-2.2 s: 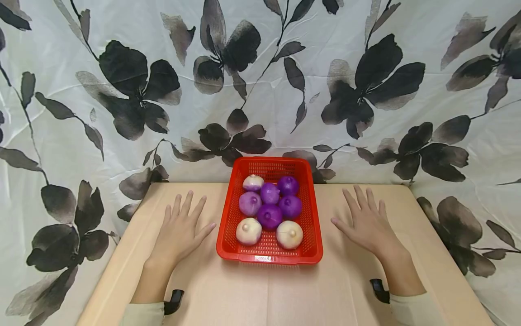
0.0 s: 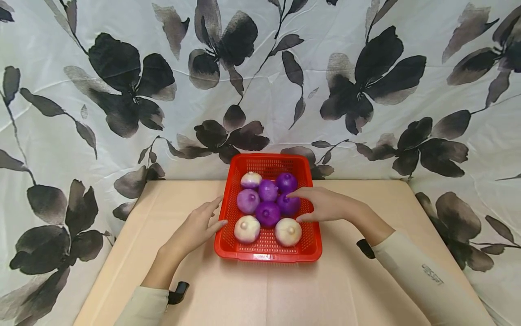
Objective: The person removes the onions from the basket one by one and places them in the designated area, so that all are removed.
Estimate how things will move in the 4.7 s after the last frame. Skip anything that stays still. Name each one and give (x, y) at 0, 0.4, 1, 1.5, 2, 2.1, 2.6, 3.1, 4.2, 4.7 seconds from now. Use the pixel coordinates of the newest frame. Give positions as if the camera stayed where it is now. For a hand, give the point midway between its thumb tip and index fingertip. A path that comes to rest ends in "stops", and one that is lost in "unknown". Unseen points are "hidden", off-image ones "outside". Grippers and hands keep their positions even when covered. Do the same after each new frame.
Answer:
white onion: (288, 232) (288, 232) (288, 232) (288, 233) (286, 237) (287, 237) (287, 234) (290, 220) (326, 176) (332, 175)
right hand: (291, 210) (287, 216) (283, 226) (284, 233) (283, 240) (283, 241) (283, 237) (285, 224) (326, 174) (333, 171)

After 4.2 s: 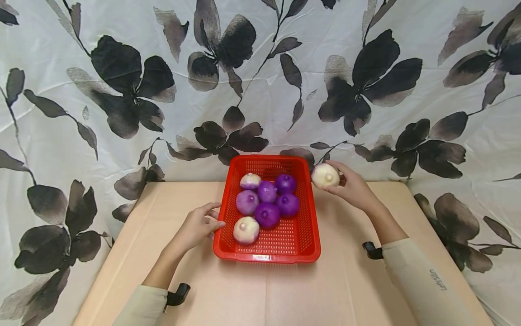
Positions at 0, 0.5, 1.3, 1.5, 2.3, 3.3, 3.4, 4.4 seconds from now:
white onion: (325, 177) (331, 176) (324, 185) stops

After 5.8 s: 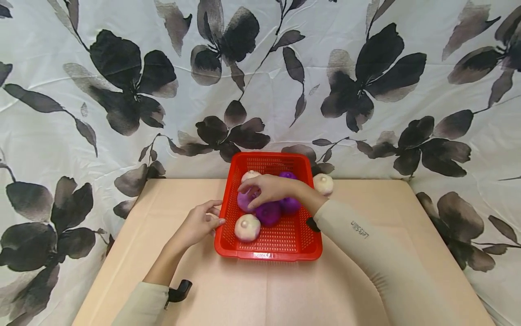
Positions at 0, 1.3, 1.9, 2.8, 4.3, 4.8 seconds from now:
white onion with purple base: (247, 228) (247, 230) (246, 224) (267, 206) (336, 174) (349, 179)
right hand: (242, 201) (242, 232) (242, 226) (262, 208) (336, 172) (351, 176)

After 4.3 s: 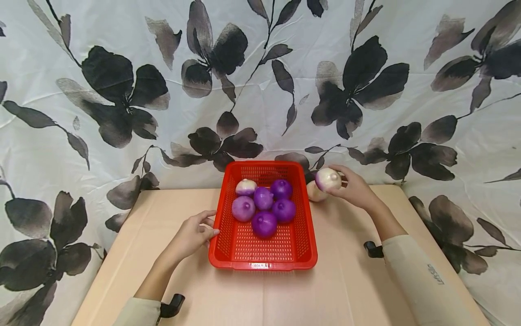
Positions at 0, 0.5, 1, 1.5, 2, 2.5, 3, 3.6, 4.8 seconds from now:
white onion with purple base: (328, 180) (342, 185) (344, 190) (342, 190) stops
right hand: (328, 178) (343, 182) (347, 188) (345, 190) (345, 189) (345, 189) (348, 186) (337, 176) (268, 206)

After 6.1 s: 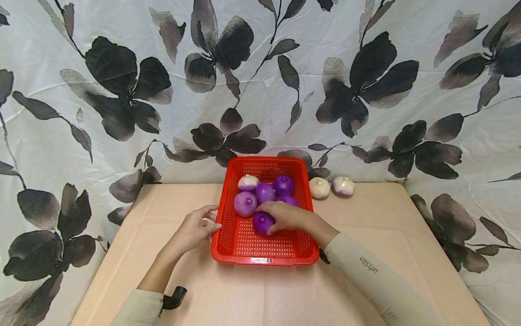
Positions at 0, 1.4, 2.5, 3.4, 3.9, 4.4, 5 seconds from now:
dark purple onion: (265, 223) (275, 207) (337, 176) (372, 184) (375, 189) stops
right hand: (259, 223) (269, 208) (337, 175) (376, 182) (379, 189) stops

